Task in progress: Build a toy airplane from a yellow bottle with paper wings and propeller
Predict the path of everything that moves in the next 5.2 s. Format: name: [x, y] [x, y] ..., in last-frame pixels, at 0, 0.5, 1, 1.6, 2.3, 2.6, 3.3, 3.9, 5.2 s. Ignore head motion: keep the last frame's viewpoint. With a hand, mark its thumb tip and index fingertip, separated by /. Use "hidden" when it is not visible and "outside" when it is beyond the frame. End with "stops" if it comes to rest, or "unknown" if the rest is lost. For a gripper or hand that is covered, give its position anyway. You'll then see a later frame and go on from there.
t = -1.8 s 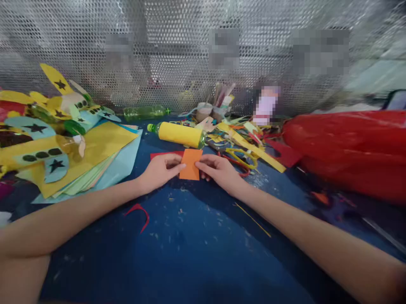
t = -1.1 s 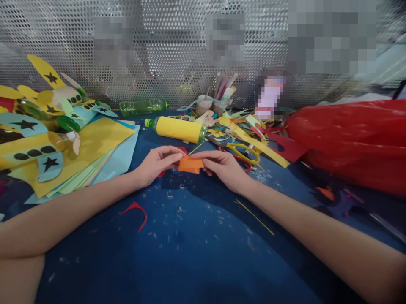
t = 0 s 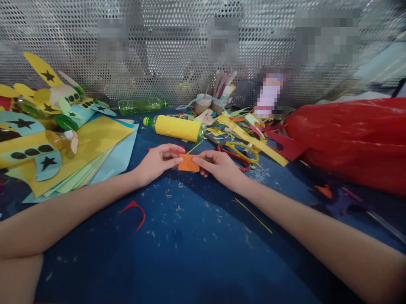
orange paper piece: [188, 163] [188, 163] [188, 166] [190, 176] [189, 171] [188, 166] [189, 166] [189, 177] [187, 167]
left hand: [184, 160]/[184, 152] [185, 161]/[184, 152] [187, 159]/[184, 161] [186, 168]/[185, 170] [187, 161]/[184, 165] [185, 159]/[182, 162] [185, 164]/[184, 160] [187, 167]/[187, 169] [186, 157]/[185, 161]
right hand: [189, 161]/[198, 166] [189, 162]/[199, 166] [189, 163]/[197, 168] [188, 166]/[191, 171] [190, 159]/[201, 167] [199, 148]/[206, 159] [193, 156]/[197, 165] [188, 168]/[191, 169] [194, 156]/[201, 162]

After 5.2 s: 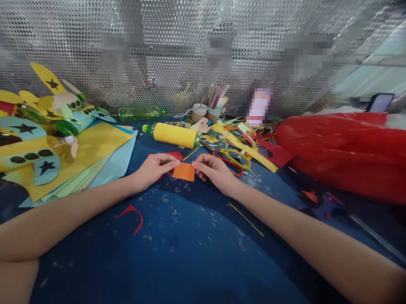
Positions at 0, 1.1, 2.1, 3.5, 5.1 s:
orange paper piece: [184, 172] [182, 168] [192, 168] [184, 166] [177, 144]
left hand: [183, 163]/[182, 167] [181, 160]/[178, 164] [186, 168]/[184, 163] [181, 172]/[187, 155] [173, 151]/[177, 125]
right hand: [190, 162]/[197, 167] [190, 171]/[188, 165] [189, 175]/[186, 169] [221, 156]/[228, 154] unknown

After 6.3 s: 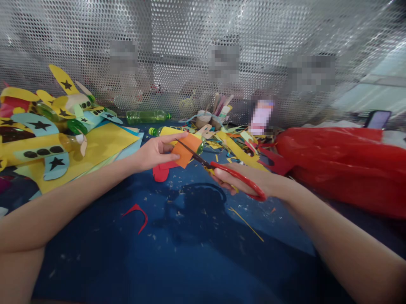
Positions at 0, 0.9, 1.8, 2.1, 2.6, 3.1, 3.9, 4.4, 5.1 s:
orange paper piece: [185, 149] [184, 152] [179, 161] [186, 173] [189, 176] [187, 173] [196, 163] [189, 165] [190, 172]
orange paper offcut: hidden hidden [185, 148] [196, 159] [213, 159] stops
scissors with red and yellow handles: [226, 174] [227, 175] [241, 174] [242, 177] stops
red paper cutout: [170, 165] [170, 165] [170, 165] [170, 165] [170, 165] [173, 164] [177, 161] [183, 173] [199, 188]
left hand: [183, 158]/[190, 133] [180, 160]/[187, 137] [175, 164]/[185, 140] [186, 175]/[195, 151] [187, 178]/[194, 167] [190, 177]/[188, 169] [172, 162]/[173, 160] [174, 171]/[188, 165] [205, 218]/[202, 196]
right hand: [211, 174]/[224, 187] [210, 173]/[228, 184] [230, 177]/[247, 178] [216, 159]/[219, 157] [215, 160]/[216, 161] [193, 180]/[195, 179] [198, 170]/[201, 170] [195, 172]/[195, 173] [199, 176]/[196, 176]

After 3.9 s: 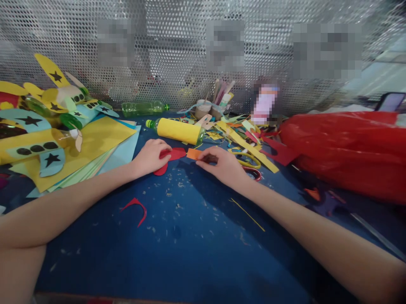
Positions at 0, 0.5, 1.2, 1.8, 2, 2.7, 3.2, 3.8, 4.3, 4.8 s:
orange paper piece: [195, 155] [188, 157] [189, 164] [188, 167] [188, 168] [194, 155] [187, 169] stops
red paper cutout: [176, 154] [181, 166] [197, 180] [198, 182] [198, 181] [172, 154] [156, 152] stops
left hand: [170, 155]/[172, 153] [172, 164]/[187, 157] [204, 210]/[201, 189] [204, 212]/[201, 190] [204, 211]/[200, 191] [188, 174]/[179, 162] [188, 176]/[188, 170] [182, 170]/[186, 170] [183, 172]/[185, 174] [185, 170]/[184, 174]
right hand: [197, 162]/[200, 161] [194, 164]/[194, 165] [198, 168]/[195, 168] [197, 169]/[193, 171] [197, 166]/[193, 168] [203, 156]/[199, 157] [193, 171]/[190, 173] [192, 171]/[192, 170] [192, 172]/[190, 174] [192, 171]/[193, 173]

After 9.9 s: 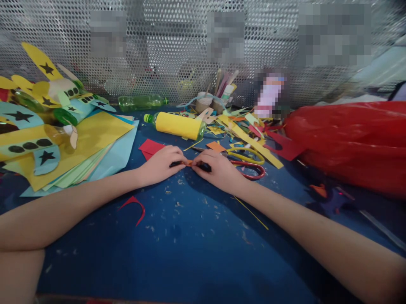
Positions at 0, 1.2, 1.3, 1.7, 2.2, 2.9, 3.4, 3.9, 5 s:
orange paper piece: [189, 164] [188, 162] [189, 162] [189, 162] [189, 162] [193, 159] [197, 160] [197, 156] [196, 146]
left hand: [185, 165]/[188, 166] [184, 163]/[186, 166] [184, 163]/[186, 166] [185, 162]/[189, 163] [184, 163]/[188, 164] [189, 162]/[188, 165] [188, 161]/[192, 163] [185, 162]/[194, 166] [196, 144]/[195, 144]
right hand: [194, 166]/[193, 168] [196, 164]/[194, 166] [196, 165]/[194, 167] [196, 163]/[194, 166] [195, 163]/[192, 166] [195, 163]/[192, 166] [199, 152]/[197, 161] [195, 160]/[196, 163] [198, 155]/[195, 156]

